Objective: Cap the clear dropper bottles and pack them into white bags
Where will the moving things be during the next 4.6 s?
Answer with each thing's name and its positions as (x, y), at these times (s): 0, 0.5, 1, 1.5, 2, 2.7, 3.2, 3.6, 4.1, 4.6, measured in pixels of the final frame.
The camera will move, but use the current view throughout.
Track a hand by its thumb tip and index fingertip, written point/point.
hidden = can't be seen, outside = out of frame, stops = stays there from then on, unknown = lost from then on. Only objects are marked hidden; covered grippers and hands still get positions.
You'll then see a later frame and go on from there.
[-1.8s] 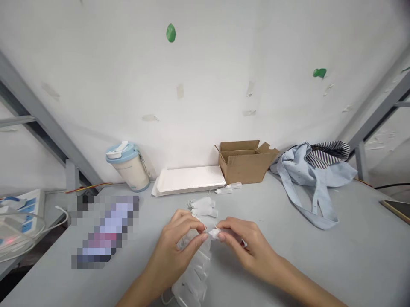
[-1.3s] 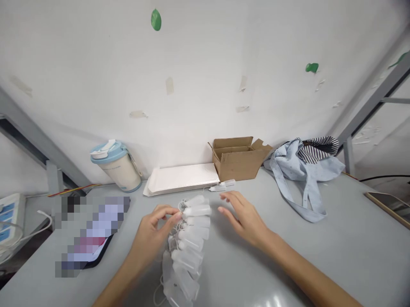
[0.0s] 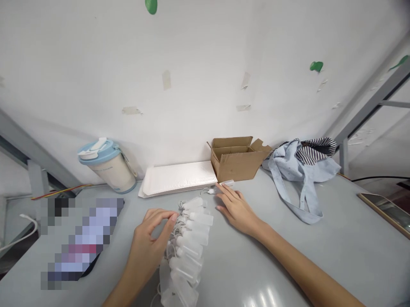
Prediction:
clear dropper bottle: (215, 191) (218, 200) (215, 219) (202, 239) (203, 242) (203, 238) (216, 227) (212, 244) (212, 246) (212, 247)
left hand: (176, 217)/(177, 223) (177, 221)/(179, 224) (185, 230)/(189, 218) (188, 231)/(191, 249) (188, 231)/(191, 251) (190, 233)/(192, 249) (193, 238)/(189, 260) (190, 233)/(188, 255) (191, 237)/(188, 259) (190, 238)/(188, 259)
right hand: (220, 205)/(216, 200) (222, 202)/(215, 198) (221, 212)/(213, 219) (211, 232)/(203, 234) (211, 235)/(202, 240) (214, 237)/(204, 236) (224, 215)/(213, 224) (215, 231)/(207, 226) (214, 233)/(207, 234) (213, 233)/(208, 244)

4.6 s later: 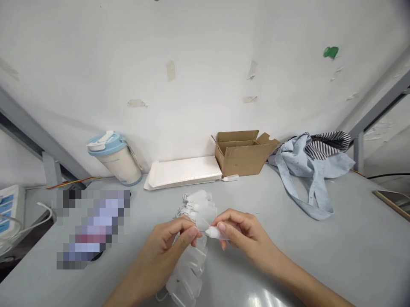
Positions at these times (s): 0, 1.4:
right hand: (217, 222)/(212, 233) (221, 230)/(213, 233)

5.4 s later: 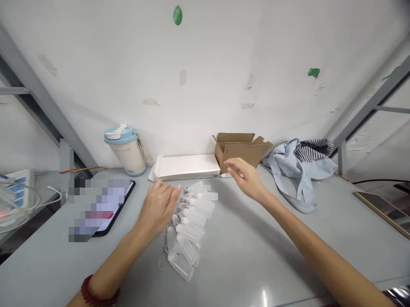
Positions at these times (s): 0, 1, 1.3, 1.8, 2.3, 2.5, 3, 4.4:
clear dropper bottle: (226, 175) (213, 195) (214, 197) (216, 197) (214, 202) stops
left hand: (180, 190)/(181, 201) (191, 198)/(193, 188) (196, 204)/(199, 205) (197, 203)/(197, 215) (197, 203)/(198, 219) (196, 201)/(196, 217) (195, 200)/(196, 216) (197, 203)/(196, 220)

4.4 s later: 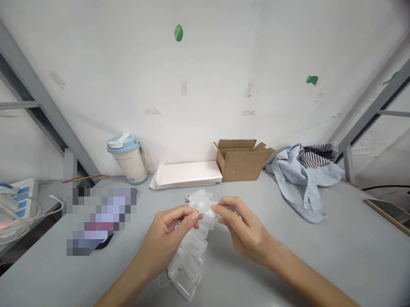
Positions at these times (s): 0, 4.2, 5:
clear dropper bottle: (213, 213) (212, 205) (212, 205)
left hand: (197, 212)/(197, 231) (174, 194)/(173, 208) (161, 186)/(165, 198)

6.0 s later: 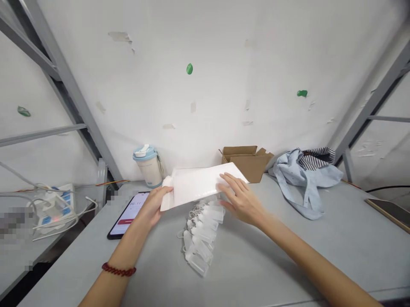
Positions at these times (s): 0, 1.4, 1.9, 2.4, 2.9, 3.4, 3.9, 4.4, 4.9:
white bag: (204, 183) (264, 198) (262, 200) (255, 202) (262, 187) (262, 193) (260, 199) (255, 201) (256, 201)
clear dropper bottle: hidden (219, 214) (219, 212) (222, 205) hidden hidden hidden hidden hidden
clear dropper bottle: hidden hidden hidden hidden hidden hidden (215, 193) (217, 195) (224, 200)
left hand: (175, 189)/(177, 188) (211, 215)/(212, 209) (212, 209)/(211, 212) (217, 202)/(212, 203) (213, 202)/(214, 201) (223, 218)/(224, 215) (207, 192)/(214, 194) (201, 189)/(210, 192) (217, 202)/(229, 201)
right hand: (221, 198)/(217, 186) (239, 201)/(233, 185) (236, 205)/(231, 186) (231, 211)/(226, 191) (241, 190)/(242, 173) (237, 193)/(238, 177) (234, 200)/(231, 185) (231, 205)/(227, 189) (232, 204)/(226, 189)

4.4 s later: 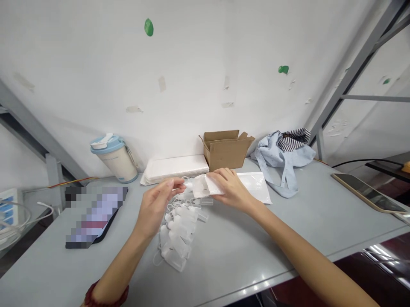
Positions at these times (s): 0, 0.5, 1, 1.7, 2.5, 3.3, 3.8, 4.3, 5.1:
white bag: (234, 187) (234, 188) (244, 178) (243, 181) (231, 188) (230, 192) (227, 191) (219, 200) (207, 191)
clear dropper bottle: (192, 185) (200, 190) hidden hidden hidden hidden hidden hidden hidden
left hand: (172, 180)/(184, 182) (190, 194)/(206, 190) (190, 193)/(201, 194) (181, 188)/(195, 183) (177, 182)/(195, 183) (198, 200)/(210, 195) (190, 193)/(198, 203) (195, 204)/(197, 204) (183, 184)/(188, 188)
right hand: (211, 193)/(207, 177) (211, 192)/(204, 178) (221, 174)/(221, 161) (220, 179)/(218, 166) (211, 191)/(206, 176) (207, 196)/(200, 185) (208, 195)/(201, 185) (204, 208)/(192, 197) (209, 192)/(195, 186)

